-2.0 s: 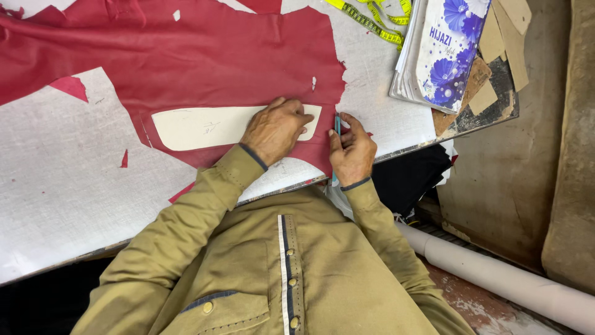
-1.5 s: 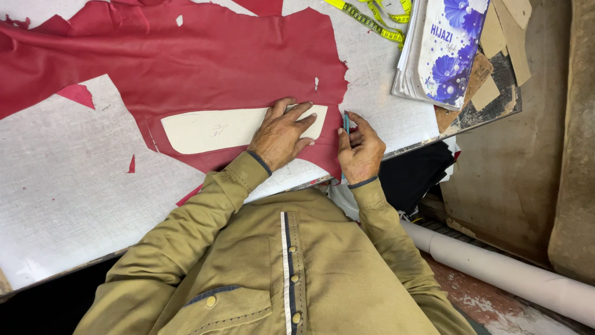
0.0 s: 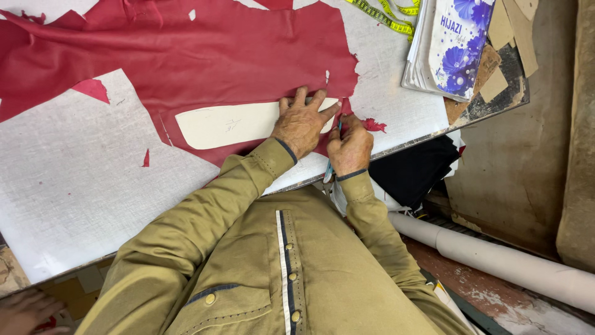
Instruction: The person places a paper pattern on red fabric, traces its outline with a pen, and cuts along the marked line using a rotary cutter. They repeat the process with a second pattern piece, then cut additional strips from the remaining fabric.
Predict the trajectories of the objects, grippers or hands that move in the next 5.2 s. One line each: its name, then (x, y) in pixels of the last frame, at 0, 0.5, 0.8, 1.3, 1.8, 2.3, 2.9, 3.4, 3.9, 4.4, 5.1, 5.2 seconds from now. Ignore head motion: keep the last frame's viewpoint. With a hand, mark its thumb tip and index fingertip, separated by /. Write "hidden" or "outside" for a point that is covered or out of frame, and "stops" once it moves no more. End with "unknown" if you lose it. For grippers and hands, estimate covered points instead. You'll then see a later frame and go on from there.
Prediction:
cream paper pattern with purple back: (254, 123) (254, 123) (254, 123) (261, 126) (259, 128) (299, 119) (298, 120) (306, 130) (306, 145) (223, 102) (293, 90) (294, 91)
teal-handled cutting knife: (335, 149) (323, 169) (324, 176) (339, 107) (340, 108) (372, 91) (371, 92) (370, 102) (344, 103) (405, 67) (326, 132) (327, 140)
large red leather sheet: (206, 61) (206, 61) (206, 61) (206, 61) (206, 61) (201, 72) (178, 74) (135, 77) stops
long ragged red leather offcut: hidden hidden hidden hidden hidden hidden (313, 150) (313, 150) (301, 115) (375, 108) (374, 102) (372, 105)
left hand: (315, 129)/(338, 106) (314, 131)/(338, 106) (312, 132)/(338, 105) (239, 119)/(219, 86) (210, 143)/(152, 96) (174, 132)/(170, 112) (185, 121)/(180, 120) (278, 151)/(285, 131) (264, 157)/(267, 146) (207, 123)/(210, 102) (284, 118)/(267, 82) (279, 116)/(269, 85)
right hand: (337, 130)/(341, 119) (326, 148)/(332, 139) (325, 154)/(329, 145) (319, 121)/(328, 99) (310, 134)/(313, 115) (349, 123)/(348, 115) (346, 120)/(349, 111) (341, 129)/(341, 116) (316, 120)/(311, 122) (384, 88)/(404, 69) (314, 133)/(315, 124) (319, 138)/(318, 131)

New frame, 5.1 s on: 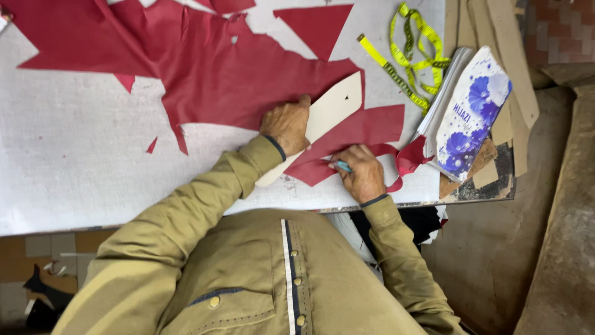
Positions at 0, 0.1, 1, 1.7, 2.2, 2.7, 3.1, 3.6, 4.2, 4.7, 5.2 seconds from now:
cream paper pattern with purple back: (316, 123) (319, 123) (313, 136) (224, 117) (153, 36) outside hidden hidden hidden hidden hidden
teal-handled cutting knife: (342, 167) (341, 174) (452, 122) (404, 108) (394, 116) (401, 108) (377, 122) (408, 116) (393, 124) stops
large red leather sheet: (218, 74) (218, 74) (218, 74) (218, 74) (218, 74) (218, 74) (212, 78) (219, 87) (212, 110) (213, 112) (222, 113)
curved red leather panel: (353, 130) (353, 130) (353, 130) (307, 122) (195, 50) outside hidden hidden hidden hidden hidden
long ragged red leather offcut: (390, 152) (388, 154) (424, 157) (394, 106) (398, 103) (397, 101) (421, 138) stops
left hand: (306, 144)/(300, 110) (303, 141)/(302, 113) (317, 147)/(316, 124) (226, 109)/(262, 97) unknown
right hand: (331, 164)/(334, 157) (334, 170)/(335, 164) (429, 109)/(435, 109) (398, 106)/(403, 107) (393, 112)/(399, 112) (386, 108)/(396, 101) (355, 122)/(368, 121) (385, 111)/(392, 110) (367, 139)/(393, 117) (240, 173)/(254, 97) (244, 166)/(241, 85)

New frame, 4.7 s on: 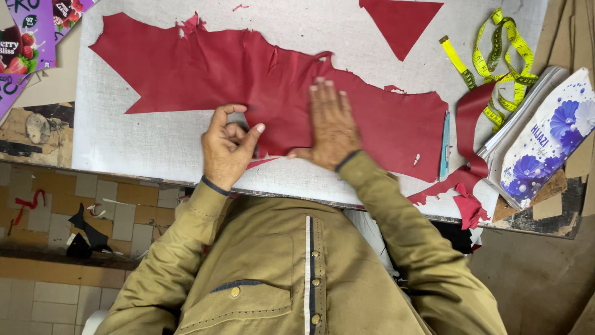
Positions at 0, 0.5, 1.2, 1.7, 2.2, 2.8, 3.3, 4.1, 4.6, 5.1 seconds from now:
curved red leather panel: hidden hidden outside (271, 62) (332, 215) (346, 149) (351, 146) (357, 141) (349, 145) (349, 145)
left hand: (252, 123)/(233, 107) (127, 73)/(103, 56) (215, 111)/(204, 88) (211, 107)/(193, 87) (323, 230)/(340, 216) (282, 136)/(280, 120) (276, 120)/(263, 106) (272, 155)/(274, 119) (274, 151)/(275, 133) (273, 152)/(272, 138)
right hand: (288, 159)/(318, 86) (295, 153)/(310, 72) outside outside (365, 184)/(349, 192) (402, 160)/(405, 148) (417, 169)/(430, 169) (396, 180)/(405, 170) (404, 176)/(408, 170) (406, 178)/(407, 172)

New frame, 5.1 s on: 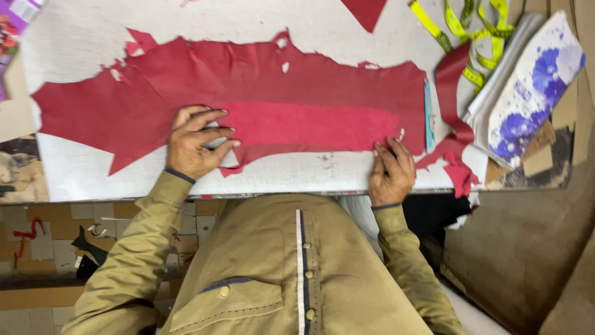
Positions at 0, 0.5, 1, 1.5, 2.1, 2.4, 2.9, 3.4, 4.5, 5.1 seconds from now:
teal-handled cutting knife: (429, 116) (429, 116) (429, 116) (433, 110) (394, 117) (264, 95) (257, 96) (290, 101) (402, 120) (450, 135)
left hand: (237, 146)/(232, 132) (235, 148)/(227, 131) outside (141, 20)/(127, 3) (265, 154)/(269, 142) (265, 143)/(259, 127) (264, 144)/(259, 135) (265, 142)/(259, 128) (339, 153)/(335, 130) (371, 141)/(373, 127)
right hand: (378, 151)/(378, 145) (377, 156)/(381, 149) (386, 165)/(402, 153) (433, 129)/(445, 118) (411, 107)/(395, 94) (282, 105)/(265, 88) (245, 107)/(230, 95) (281, 111)/(264, 96) (393, 123)/(379, 112) (441, 146)/(443, 134)

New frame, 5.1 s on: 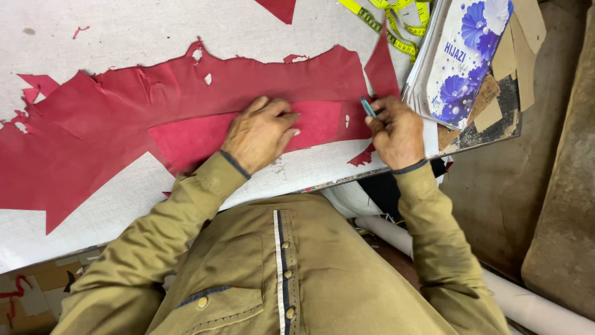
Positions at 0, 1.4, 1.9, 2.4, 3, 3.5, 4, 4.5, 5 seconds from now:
teal-handled cutting knife: (369, 110) (386, 105) (369, 9) (192, 159) (167, 147) (196, 191) (161, 153) (195, 183) (212, 152)
long ragged red leather offcut: (389, 98) (373, 112) (354, 68) (355, 78) stops
left hand: (296, 133)/(296, 118) (321, 123)/(331, 110) (297, 128)/(301, 124) (177, 123)/(197, 115) (176, 122)/(197, 117) (176, 117)/(198, 112) (161, 128)/(173, 120) (163, 127)/(175, 121) (195, 173)/(184, 148)
right hand: (370, 122)/(368, 109) (375, 105)/(378, 102) (352, 21)/outside (193, 163)/(187, 142) (159, 144)/(153, 126) (205, 197)/(194, 180) (165, 162)/(155, 140) (199, 191)/(185, 175) (210, 158)/(187, 152)

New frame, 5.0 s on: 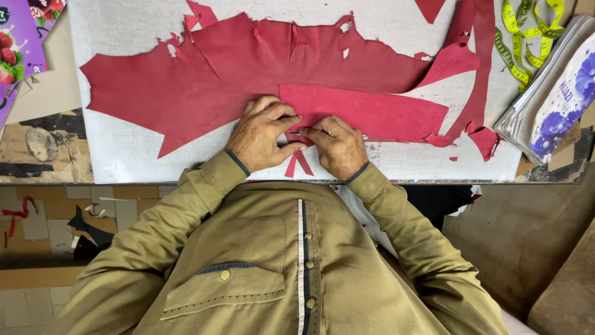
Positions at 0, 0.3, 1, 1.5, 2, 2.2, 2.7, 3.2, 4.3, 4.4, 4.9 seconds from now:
teal-handled cutting knife: (325, 135) (333, 133) (409, 144) (413, 133) (395, 134) (395, 134) (434, 141) (455, 144) (468, 105) (469, 102) (442, 121)
curved red leather panel: (364, 112) (364, 112) (364, 112) (364, 112) (364, 112) (364, 112) (364, 112) (364, 112) (387, 112) (388, 112) (398, 108)
left hand: (300, 150)/(299, 123) (303, 146)/(303, 121) (308, 147)/(306, 123) (364, 151)/(368, 123) (364, 144)/(365, 121) (361, 143)/(364, 122) (362, 145)/(363, 124) (359, 147)/(361, 124) (330, 144)/(348, 138) (331, 143)/(348, 137) (368, 128)/(378, 122)
right hand: (319, 140)/(303, 129) (324, 139)/(308, 127) (393, 143)/(384, 137) (413, 139)/(402, 126) (382, 140)/(371, 130) (384, 142)/(371, 130) (432, 148)/(420, 138) (454, 151)/(443, 144) (454, 109)/(469, 104) (458, 106)/(473, 102) (406, 128)/(432, 122)

